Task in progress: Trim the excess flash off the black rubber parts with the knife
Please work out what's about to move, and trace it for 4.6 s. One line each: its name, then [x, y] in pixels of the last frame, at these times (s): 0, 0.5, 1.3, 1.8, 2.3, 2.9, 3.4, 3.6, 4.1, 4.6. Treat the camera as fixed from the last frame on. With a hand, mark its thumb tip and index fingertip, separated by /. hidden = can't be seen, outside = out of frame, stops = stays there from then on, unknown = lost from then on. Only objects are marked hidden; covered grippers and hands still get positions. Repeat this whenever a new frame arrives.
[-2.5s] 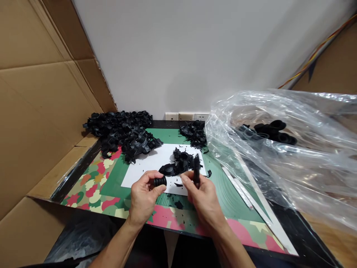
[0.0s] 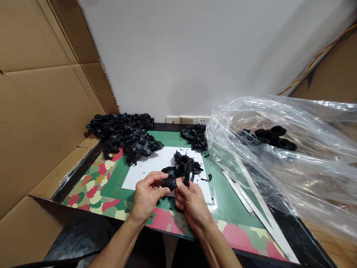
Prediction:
black-handled trimming knife: [187, 176] [187, 176] [186, 177] [186, 176] [186, 176] [210, 179] [202, 183] [201, 180] [200, 177] [190, 175]
left hand: [171, 189]/[168, 177] [172, 189]/[168, 177] [171, 189]/[172, 179] [171, 188]/[168, 181] [171, 186]/[167, 183] [168, 187]/[168, 184] [171, 188]/[170, 185] [171, 189]/[170, 185] [169, 187]/[168, 182] [171, 188]/[168, 182]
right hand: [176, 178]/[179, 186] [176, 177]/[179, 186] [175, 178]/[177, 186] [175, 178]/[177, 188] [173, 178]/[176, 187] [198, 177]/[187, 176] [185, 182]/[180, 183] [184, 179]/[180, 182] [193, 179]/[184, 189] [179, 177]/[179, 181]

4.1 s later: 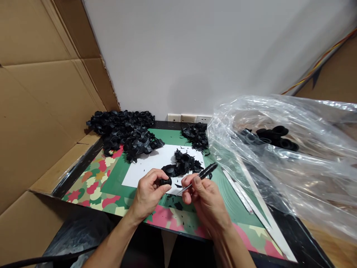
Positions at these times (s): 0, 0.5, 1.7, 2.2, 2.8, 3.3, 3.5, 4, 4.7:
black-handled trimming knife: [201, 176] [190, 174] [185, 178] [187, 178] [187, 175] [192, 174] [190, 182] [186, 178] [192, 178]
left hand: [169, 185]/[168, 180] [171, 186]/[169, 180] [167, 188]/[171, 183] [166, 187]/[171, 181] [168, 186]/[172, 180] [171, 184]/[169, 177] [167, 173]/[166, 177] [169, 174]/[171, 182] [165, 173]/[165, 179]
right hand: [194, 177]/[184, 187] [180, 175]/[179, 179] [174, 186]/[175, 188] [172, 181]/[175, 187] [173, 181]/[175, 184] [181, 173]/[178, 180] [175, 182]/[174, 182] [174, 179]/[173, 181] [175, 178]/[177, 184]

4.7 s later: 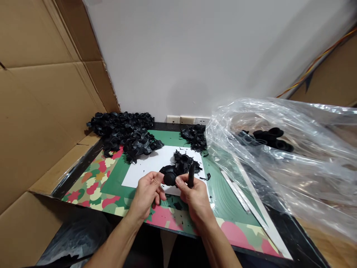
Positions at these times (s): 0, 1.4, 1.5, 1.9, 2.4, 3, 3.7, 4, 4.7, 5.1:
black-handled trimming knife: [191, 178] [189, 178] [189, 178] [204, 177] [207, 184] [202, 181] [196, 181] [198, 178] [188, 181] [190, 181]
left hand: [164, 172]/[164, 179] [167, 183]/[167, 178] [168, 184]/[166, 179] [166, 183]/[165, 180] [168, 184]/[167, 182] [169, 185]/[169, 184] [168, 184]/[165, 179] [168, 186]/[165, 181] [173, 190]/[171, 178] [171, 189]/[169, 178]
right hand: [174, 177]/[177, 183] [172, 179]/[174, 185] [172, 179]/[173, 185] [193, 175]/[184, 177] [183, 184]/[179, 181] [180, 181]/[177, 182] [186, 185]/[180, 194] [187, 178]/[180, 183] [176, 182]/[175, 191] [176, 184]/[177, 192]

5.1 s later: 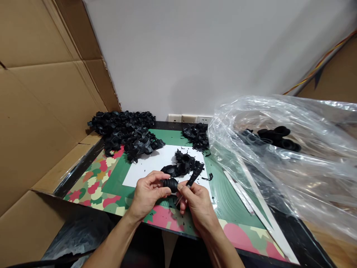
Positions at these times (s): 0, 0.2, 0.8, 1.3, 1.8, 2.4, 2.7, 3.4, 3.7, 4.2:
black ribbed rubber part: [171, 185] [170, 185] [170, 184] [170, 185] [169, 184] [166, 184] [165, 184] [165, 185] [166, 186] [164, 183]
black-handled trimming knife: [191, 181] [191, 181] [190, 181] [190, 181] [194, 183] [190, 182] [211, 183] [203, 185] [202, 179] [205, 179]
left hand: [172, 190]/[170, 178] [172, 189]/[169, 178] [173, 190]/[172, 180] [173, 189]/[172, 179] [172, 190]/[170, 181] [169, 186]/[169, 183] [168, 185]/[169, 184] [168, 186]/[170, 185] [169, 187]/[172, 187] [167, 185]/[168, 180]
right hand: [177, 184]/[179, 192] [177, 184]/[178, 192] [176, 184]/[176, 192] [175, 183]/[175, 191] [175, 184]/[173, 191] [173, 183]/[172, 191] [190, 181]/[184, 179] [180, 185]/[179, 183] [180, 180]/[178, 185] [193, 180]/[188, 184]

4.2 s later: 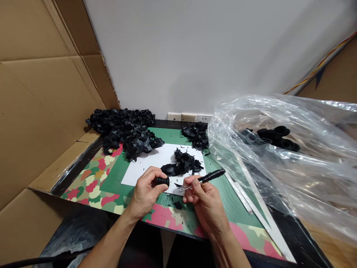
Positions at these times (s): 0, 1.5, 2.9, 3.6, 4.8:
black ribbed rubber part: [162, 182] [171, 189] [168, 186] [170, 191] [169, 183]
black-handled trimming knife: [204, 179] [188, 183] [212, 190] [202, 177] [184, 178]
left hand: [165, 184]/[166, 179] [176, 194]/[172, 184] [172, 187]/[173, 185] [173, 190]/[175, 188] [175, 188]/[172, 180]
right hand: [192, 179]/[187, 183] [178, 189]/[177, 196] [189, 188]/[185, 187] [190, 179]/[183, 193] [174, 183]/[174, 189]

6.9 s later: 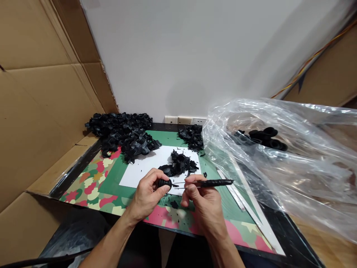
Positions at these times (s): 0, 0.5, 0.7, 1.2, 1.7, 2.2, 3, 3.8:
black-handled trimming knife: [206, 183] [203, 182] [202, 182] [193, 183] [198, 179] [181, 177] [193, 176] [189, 178]
right hand: [190, 182]/[187, 183] [181, 181]/[181, 181] [179, 183]/[180, 182] [185, 182]/[180, 191] [185, 178]/[182, 183] [169, 183]/[172, 190] [178, 180]/[181, 189] [175, 184]/[177, 188]

